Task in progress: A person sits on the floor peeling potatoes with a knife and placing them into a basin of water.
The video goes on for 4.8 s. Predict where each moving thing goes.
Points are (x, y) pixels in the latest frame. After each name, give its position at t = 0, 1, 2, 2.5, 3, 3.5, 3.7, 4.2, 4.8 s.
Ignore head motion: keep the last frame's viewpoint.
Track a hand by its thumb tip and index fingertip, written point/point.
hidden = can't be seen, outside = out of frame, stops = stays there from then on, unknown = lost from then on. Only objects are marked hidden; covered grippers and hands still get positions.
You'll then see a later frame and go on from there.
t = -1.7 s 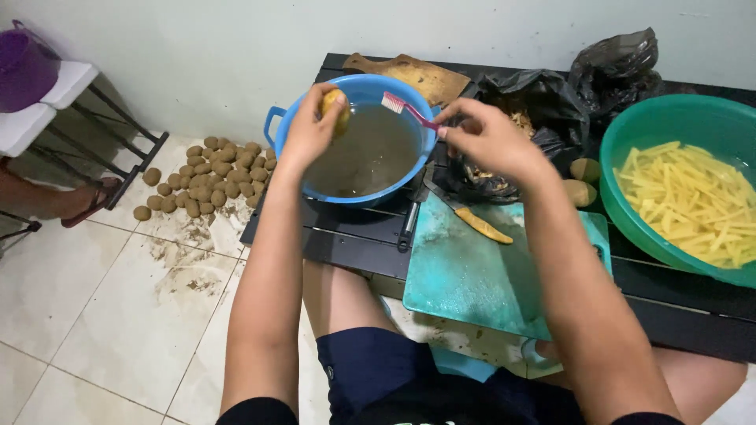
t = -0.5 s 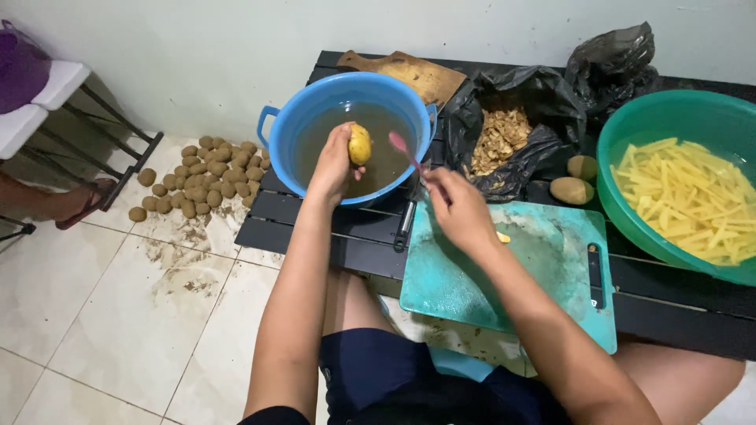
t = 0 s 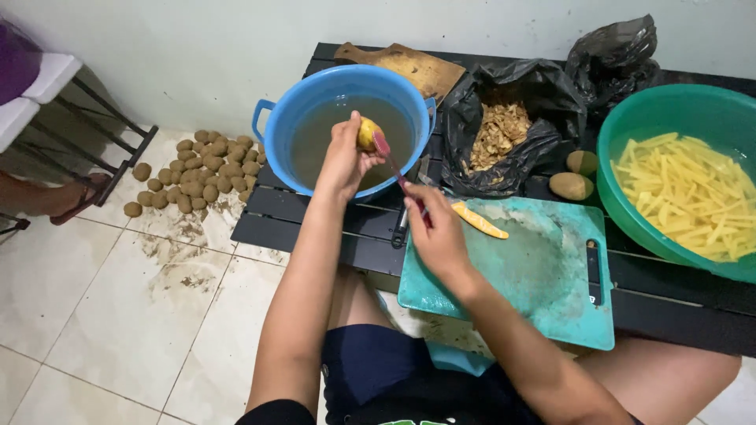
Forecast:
yellow potato: (367, 135) (369, 131) (385, 143) (382, 141) (382, 144) (383, 149) (383, 148) (382, 149) (387, 143)
pink toothbrush: (399, 177) (422, 159) (418, 166) (422, 178) (418, 174) (411, 167) (417, 181) (407, 171) (413, 153)
left hand: (351, 112)/(357, 120) (353, 117)/(364, 103) (390, 166)/(390, 126) (384, 164)/(386, 124) (388, 163)/(385, 129) (391, 166)/(389, 135) (390, 165)/(385, 134) (392, 166)/(384, 140) (404, 159)/(388, 134)
right hand: (409, 204)/(404, 192) (430, 182)/(428, 171) (426, 189)/(421, 182) (430, 200)/(425, 195) (425, 198)/(421, 190) (416, 189)/(412, 180) (425, 207)/(421, 196) (412, 196)/(410, 187) (418, 178)/(416, 171)

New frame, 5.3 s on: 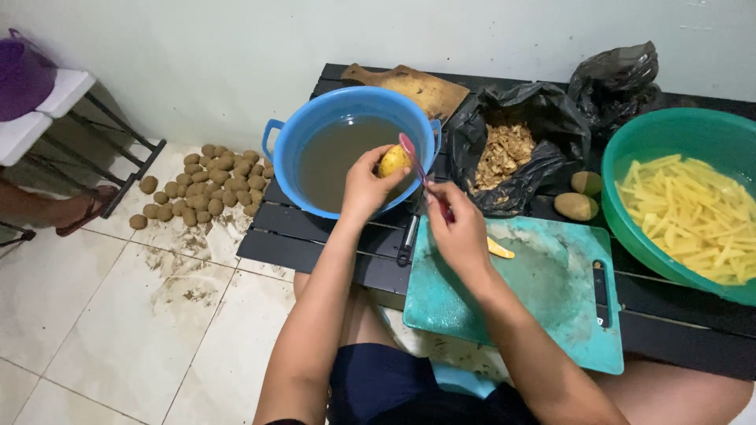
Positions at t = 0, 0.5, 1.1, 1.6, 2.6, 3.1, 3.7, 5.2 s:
yellow potato: (393, 162) (387, 154) (364, 163) (361, 125) (373, 156) (366, 156) (368, 153) (357, 152)
pink toothbrush: (423, 177) (424, 190) (402, 175) (420, 128) (429, 155) (407, 187) (405, 192) (508, 201)
left hand: (412, 173)/(393, 149) (402, 164)/(383, 147) (370, 175)/(358, 157) (372, 138)/(354, 113) (374, 138)/(368, 144) (355, 132)/(368, 145) (350, 129)/(372, 143) (353, 141)/(352, 135)
right hand: (430, 202)/(428, 193) (429, 212)/(425, 204) (415, 176)/(413, 174) (430, 159)/(427, 137) (432, 187)/(432, 167) (413, 215)/(413, 195) (415, 219)/(411, 204) (512, 233)/(524, 216)

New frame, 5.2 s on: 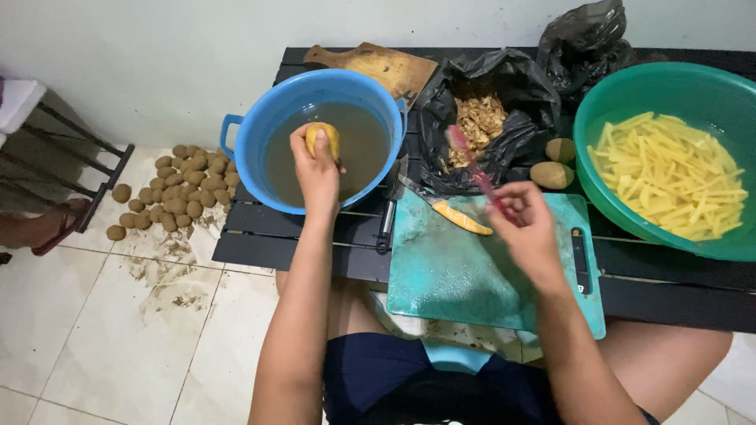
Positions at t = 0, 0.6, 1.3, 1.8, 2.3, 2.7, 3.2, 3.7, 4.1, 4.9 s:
yellow potato: (323, 142) (326, 144) (325, 140) (327, 131) (464, 185) (493, 233) (486, 231) (483, 227) stops
pink toothbrush: (482, 178) (414, 183) (419, 172) stops
steel peeler knife with black handle: (391, 205) (391, 205) (392, 196) (416, 261) (570, 255) (616, 232) (578, 234) (562, 243) (559, 247) (542, 265)
left hand: (316, 131)/(315, 124) (317, 131)/(322, 129) (337, 133)/(322, 130) (344, 126)/(323, 115) (464, 177)/(447, 152) (496, 230)/(492, 212) (487, 228)/(487, 210) (477, 213)/(482, 206) (477, 214)/(484, 206) (472, 211)/(469, 210)
right hand: (486, 210)/(496, 192) (431, 216)/(433, 201) (378, 234)/(381, 205) (440, 287)/(429, 263) (582, 273)/(578, 255) (583, 259)/(598, 251) (556, 256)/(561, 247) (549, 261)/(553, 249) (545, 275)/(555, 263) (535, 287)/(540, 277)

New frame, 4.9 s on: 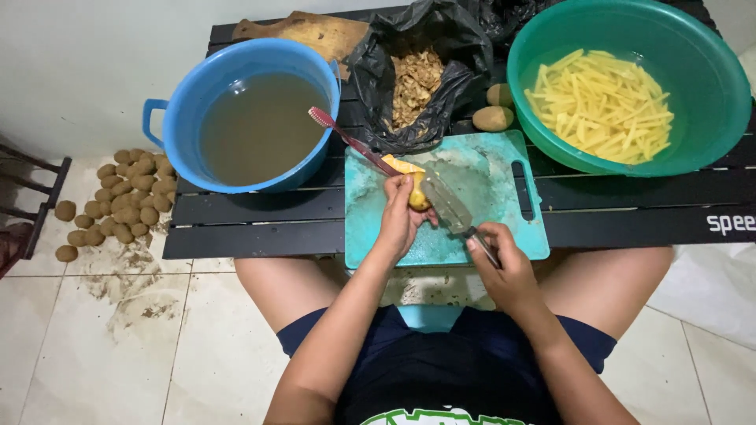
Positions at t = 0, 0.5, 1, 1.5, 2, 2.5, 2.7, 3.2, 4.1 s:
steel peeler knife with black handle: (458, 220) (447, 222) (445, 221) (452, 222) (445, 225) (449, 222) (442, 227) (441, 216) (456, 216)
left hand: (406, 176)/(406, 176) (396, 176)/(404, 181) (398, 177)/(405, 177) (399, 184)/(406, 178) (397, 185)/(405, 181) (397, 184)/(406, 180) (391, 183)/(401, 180) (398, 187)/(407, 182) (402, 188)/(413, 176)
right hand: (470, 243)/(476, 232) (459, 245)/(464, 232) (454, 241)/(458, 236) (464, 243)/(469, 241) (452, 244)/(459, 243) (459, 242)/(466, 240) (456, 245)/(461, 248) (453, 236)/(460, 236) (469, 235)/(474, 236)

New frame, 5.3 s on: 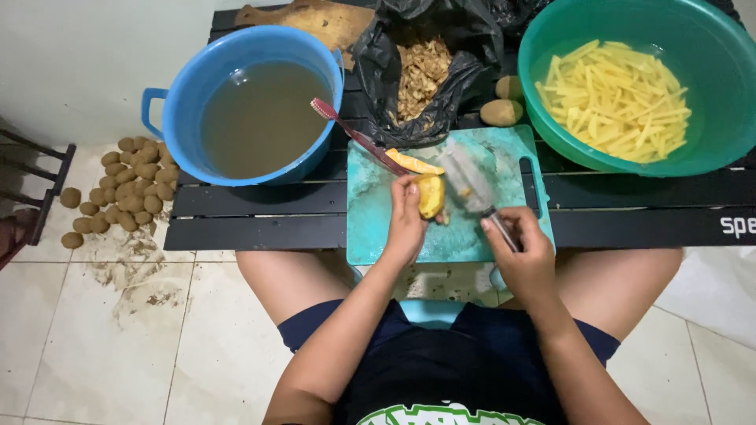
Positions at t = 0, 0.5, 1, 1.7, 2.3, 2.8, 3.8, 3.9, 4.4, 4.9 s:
yellow potato: (429, 196) (441, 197) (427, 195) (418, 196) (421, 197) (422, 198) (408, 200) (407, 200) (419, 196) (415, 189)
steel peeler knife with black handle: (481, 198) (468, 202) (500, 191) (487, 221) (494, 222) (492, 230) (464, 234) (468, 229) (494, 224) (446, 223)
left hand: (412, 186)/(417, 178) (445, 199)/(429, 179) (420, 186)/(417, 177) (410, 188)/(410, 178) (414, 189)/(414, 179) (414, 190)/(413, 178) (394, 190)/(399, 182) (393, 190)/(399, 182) (409, 187)/(405, 182) (397, 184)/(398, 180)
right hand: (486, 223)/(497, 219) (475, 228)/(485, 212) (500, 223)/(515, 207) (497, 249)/(504, 232) (503, 252)/(510, 236) (498, 262)/(507, 243) (477, 260)/(479, 241) (480, 255)/(483, 234) (504, 258)/(510, 238) (458, 245)/(462, 232)

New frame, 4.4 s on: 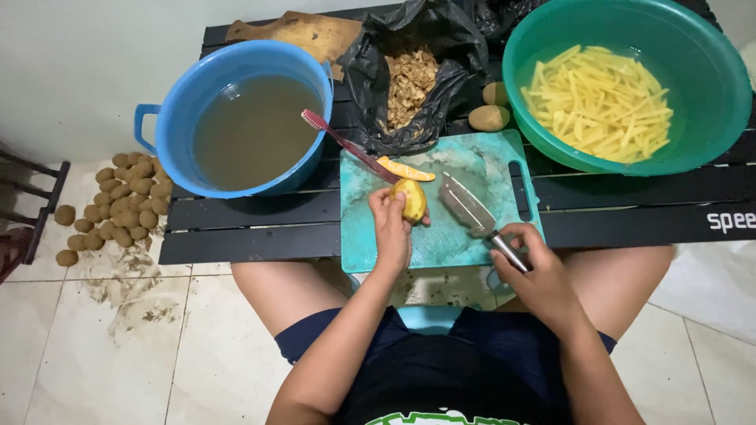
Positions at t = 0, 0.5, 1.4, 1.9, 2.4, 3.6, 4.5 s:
yellow potato: (409, 199) (405, 193) (409, 206) (416, 208) (409, 200) (411, 196) (427, 213)
steel peeler knife with black handle: (483, 224) (435, 225) (435, 213) (456, 185) (439, 227) (446, 223) (474, 186)
left hand: (399, 191)/(394, 187) (387, 188)/(388, 184) (393, 193)/(396, 187) (400, 197)/(408, 187) (389, 192)/(401, 177) (378, 191)/(404, 174) (403, 197)/(422, 186)
right hand: (494, 258)/(500, 238) (448, 247)/(452, 234) (443, 233)/(450, 227) (467, 202)/(469, 201) (451, 244)/(452, 245) (452, 247)/(464, 241) (480, 204)/(488, 206)

